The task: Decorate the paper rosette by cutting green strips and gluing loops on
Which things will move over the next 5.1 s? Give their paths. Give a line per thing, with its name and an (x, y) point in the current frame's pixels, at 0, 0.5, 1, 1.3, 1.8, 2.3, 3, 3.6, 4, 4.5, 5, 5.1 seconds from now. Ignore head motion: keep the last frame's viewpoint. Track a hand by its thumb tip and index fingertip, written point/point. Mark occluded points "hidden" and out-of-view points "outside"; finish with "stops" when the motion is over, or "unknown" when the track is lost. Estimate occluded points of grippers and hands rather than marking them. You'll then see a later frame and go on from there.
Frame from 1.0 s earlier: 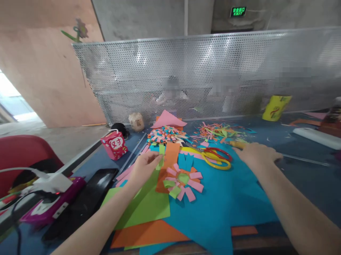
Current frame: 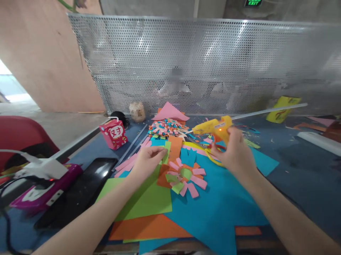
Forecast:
multicolored paper rosette: (186, 176) (186, 176) (186, 176) (186, 176) (186, 176) (186, 176) (186, 176) (186, 176) (186, 176) (197, 154) (210, 141) (207, 142)
yellow hot glue gun: (216, 129) (200, 137) (201, 137) (200, 136) (202, 136) (200, 138) (227, 131) (249, 150) stops
green paper strip: (166, 151) (169, 154) (169, 153) (167, 151) (167, 152) (168, 154) (164, 149) (164, 145) (164, 147) (161, 144) (159, 144) (158, 144)
left hand: (169, 150)/(169, 155) (171, 153)/(170, 160) (171, 153)/(170, 159) (169, 151)/(169, 158) (168, 152)/(168, 158) (170, 153)/(169, 160) (167, 150)/(166, 154) (164, 149)/(162, 147) (163, 149)/(163, 146) (161, 146)/(160, 145) stops
right hand: (214, 142)/(226, 129) (204, 149)/(209, 139) (206, 150)/(209, 140) (207, 150)/(209, 140) (208, 150)/(210, 141) (207, 151)/(207, 142) (225, 140)/(234, 136) (211, 163)/(199, 152) (205, 189)/(190, 179) (210, 148)/(205, 150) (223, 135)/(225, 139) (221, 138)/(222, 139)

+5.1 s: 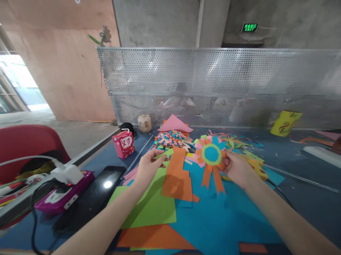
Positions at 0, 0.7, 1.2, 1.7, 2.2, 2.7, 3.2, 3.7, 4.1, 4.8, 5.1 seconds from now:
multicolored paper rosette: (211, 154) (202, 165) (204, 163) (202, 168) (201, 167) (200, 166) (200, 167) stops
green paper strip: (165, 154) (167, 159) (170, 162) (172, 165) stops
left hand: (168, 155)/(165, 154) (171, 160)/(169, 157) (176, 164)/(172, 158) (181, 165)/(176, 162) (182, 166)/(177, 162) (183, 167)/(177, 162) (183, 166)/(178, 162) (185, 168)/(179, 153) stops
right hand: (224, 151)/(225, 151) (210, 157)/(214, 158) (208, 164)/(209, 150) (204, 167)/(206, 153) (204, 166)/(206, 155) (204, 166)/(208, 156) (203, 166)/(207, 154) (203, 167)/(207, 155) stops

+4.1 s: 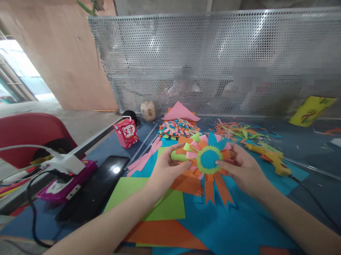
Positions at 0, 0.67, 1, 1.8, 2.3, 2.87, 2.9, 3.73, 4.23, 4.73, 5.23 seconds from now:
multicolored paper rosette: (209, 159) (208, 160) (208, 160) (209, 159) (213, 156) (205, 175) (205, 175) (208, 170) (210, 177) (195, 154) (192, 152)
yellow hot glue gun: (271, 157) (271, 157) (271, 157) (271, 157) (271, 157) (271, 157) (271, 157) (271, 157) (271, 157) (267, 150) (266, 132)
green paper strip: (179, 157) (178, 156) (178, 156) (178, 154) (182, 149) (181, 158) (181, 158) (187, 156) (186, 191) (181, 176) (182, 174)
left hand: (193, 162)/(185, 145) (194, 161)/(185, 147) (194, 162)/(185, 144) (191, 156)/(185, 145) (187, 155)/(179, 143) (195, 163)/(187, 143) (196, 164)/(186, 143) (182, 147)/(189, 150) (194, 163)/(192, 158) (180, 153)/(178, 150) (182, 152)/(176, 151)
right hand: (215, 160)/(219, 148) (215, 161)/(217, 149) (215, 161)/(218, 148) (215, 159)/(219, 148) (222, 158)/(226, 145) (231, 206)/(212, 209) (231, 206)/(212, 209) (230, 186)/(215, 181) (226, 173)/(221, 174) (255, 145)/(267, 156) (260, 138)/(266, 141)

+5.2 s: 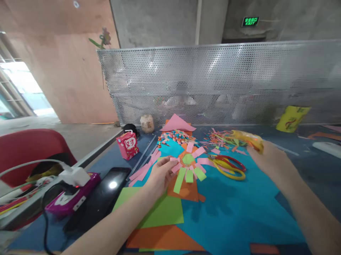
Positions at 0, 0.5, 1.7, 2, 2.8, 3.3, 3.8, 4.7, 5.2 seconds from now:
multicolored paper rosette: (188, 161) (183, 160) (182, 161) (182, 161) (182, 160) (182, 160) (182, 159) stops
yellow hot glue gun: (249, 140) (204, 154) (202, 155) (198, 158) (201, 156) (197, 158) (201, 157) (197, 159) (229, 137)
left hand: (179, 161)/(173, 160) (176, 159)/(172, 159) (176, 159)/(172, 160) (176, 159)/(173, 160) (176, 159)/(171, 160) (176, 160)/(173, 160) (176, 159)/(171, 159) (175, 159)/(170, 160) (173, 157)/(168, 159)
right hand: (246, 146)/(252, 148) (214, 166)/(217, 152) (215, 165)/(214, 152) (213, 167)/(210, 155) (216, 166)/(214, 155) (214, 168)/(209, 156) (218, 167)/(214, 156) (216, 168)/(210, 157) (233, 151)/(243, 140)

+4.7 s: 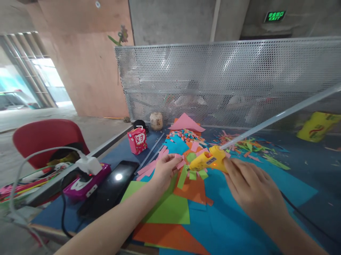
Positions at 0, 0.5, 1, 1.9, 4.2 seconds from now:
multicolored paper rosette: (191, 159) (190, 157) (193, 158) (213, 157) (219, 170)
yellow hot glue gun: (210, 160) (246, 140) (263, 152) (293, 174) (293, 174)
green paper strip: (182, 178) (182, 176) (183, 176) (210, 133) (214, 168)
left hand: (184, 157)/(179, 158) (182, 156)/(177, 156) (183, 156)/(179, 157) (183, 157)/(182, 158) (198, 178)/(192, 147)
right hand: (229, 171)/(223, 160) (249, 156)/(261, 144) unknown

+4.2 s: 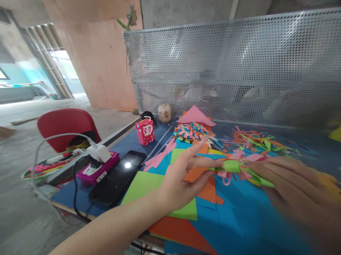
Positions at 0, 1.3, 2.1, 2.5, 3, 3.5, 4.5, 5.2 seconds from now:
multicolored paper rosette: (237, 169) (223, 167) (222, 166) (232, 153) (236, 167) stops
green paper strip: (231, 166) (226, 151) (225, 150) (238, 144) (219, 180) (218, 180) (215, 179) (215, 180)
left hand: (211, 175)/(208, 140) (207, 157)/(206, 139) (196, 146)/(195, 135) (194, 145)/(190, 135) (209, 161)/(208, 174) (214, 168)/(206, 176) (215, 166)/(207, 173) (219, 174)/(216, 182)
right hand: (261, 176)/(248, 166) (243, 166)/(237, 163) (244, 163)/(241, 165) (258, 162)/(253, 157) (258, 204)/(238, 192) (258, 204)/(236, 192) (248, 207)/(233, 194) (247, 202)/(232, 191)

